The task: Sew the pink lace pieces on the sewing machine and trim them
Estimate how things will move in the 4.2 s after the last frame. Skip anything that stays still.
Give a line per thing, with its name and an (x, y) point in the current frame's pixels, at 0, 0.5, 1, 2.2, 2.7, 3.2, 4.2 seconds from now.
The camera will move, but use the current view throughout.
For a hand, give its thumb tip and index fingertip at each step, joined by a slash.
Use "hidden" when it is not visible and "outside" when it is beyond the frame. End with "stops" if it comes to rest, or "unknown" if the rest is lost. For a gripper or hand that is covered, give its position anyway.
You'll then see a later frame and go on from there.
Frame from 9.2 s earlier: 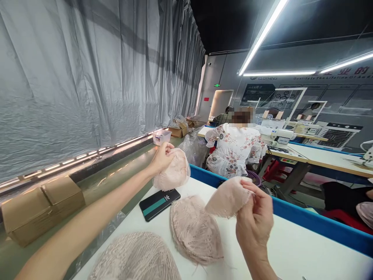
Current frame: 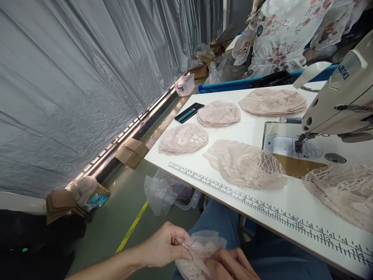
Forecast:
pink lace cup with mesh lining: (198, 255) (199, 257) (203, 256) (184, 223) (184, 220) (181, 219) (168, 245)
left hand: (198, 260)/(193, 258) (199, 260)/(203, 255) (199, 257)/(197, 257) (169, 199)/(170, 200) (162, 198)/(168, 198) (166, 201)/(170, 195) (147, 228)/(151, 228)

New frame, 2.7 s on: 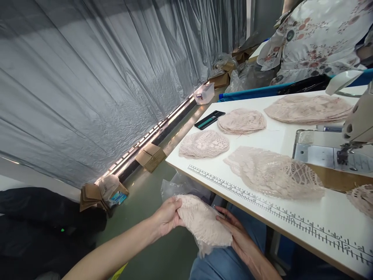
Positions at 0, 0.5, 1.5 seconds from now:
pink lace cup with mesh lining: (203, 224) (200, 221) (188, 241)
left hand: (181, 199)/(187, 199) (187, 200)/(190, 197) (169, 221)/(171, 223)
right hand: (218, 214)/(215, 208) (216, 217)/(214, 211) (212, 262)/(214, 261)

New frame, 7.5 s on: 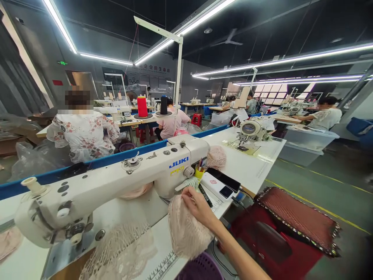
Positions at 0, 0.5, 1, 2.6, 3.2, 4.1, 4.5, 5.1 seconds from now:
pink lace cup with mesh lining: (188, 226) (199, 224) outside outside outside hidden hidden hidden
right hand: (183, 193)/(183, 197) (188, 209)/(186, 204) outside unknown

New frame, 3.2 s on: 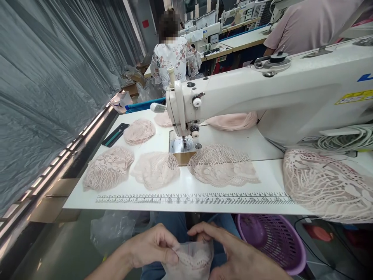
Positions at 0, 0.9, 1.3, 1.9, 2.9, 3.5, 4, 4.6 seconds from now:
pink lace cup with mesh lining: (189, 261) (188, 269) (183, 263) (181, 260) (183, 266) (170, 238) (160, 229) (160, 240)
left hand: (180, 261)/(186, 264) (181, 271)/(182, 263) (175, 261)/(178, 258) (171, 259)/(173, 257) (179, 266)/(182, 260) (155, 222)/(157, 220) (147, 228)/(150, 224) (144, 247)/(148, 239)
right hand: outside/(190, 235) outside/(200, 260) (204, 273)/(201, 267) (198, 261)/(198, 258) (195, 257)/(206, 262) (196, 218)/(180, 219) (172, 212)/(172, 203) (173, 228)/(178, 212)

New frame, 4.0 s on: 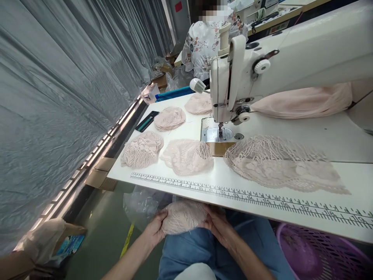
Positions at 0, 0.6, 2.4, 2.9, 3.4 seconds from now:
pink lace cup with mesh lining: (184, 216) (184, 226) (182, 238) (183, 233) (180, 224)
left hand: (171, 212)/(174, 209) (168, 228)/(171, 222) (164, 230)/(166, 226) (167, 219)/(169, 220) (166, 209)/(168, 211)
right hand: (200, 203)/(198, 195) (201, 219)/(205, 205) (191, 205)/(192, 206) unknown

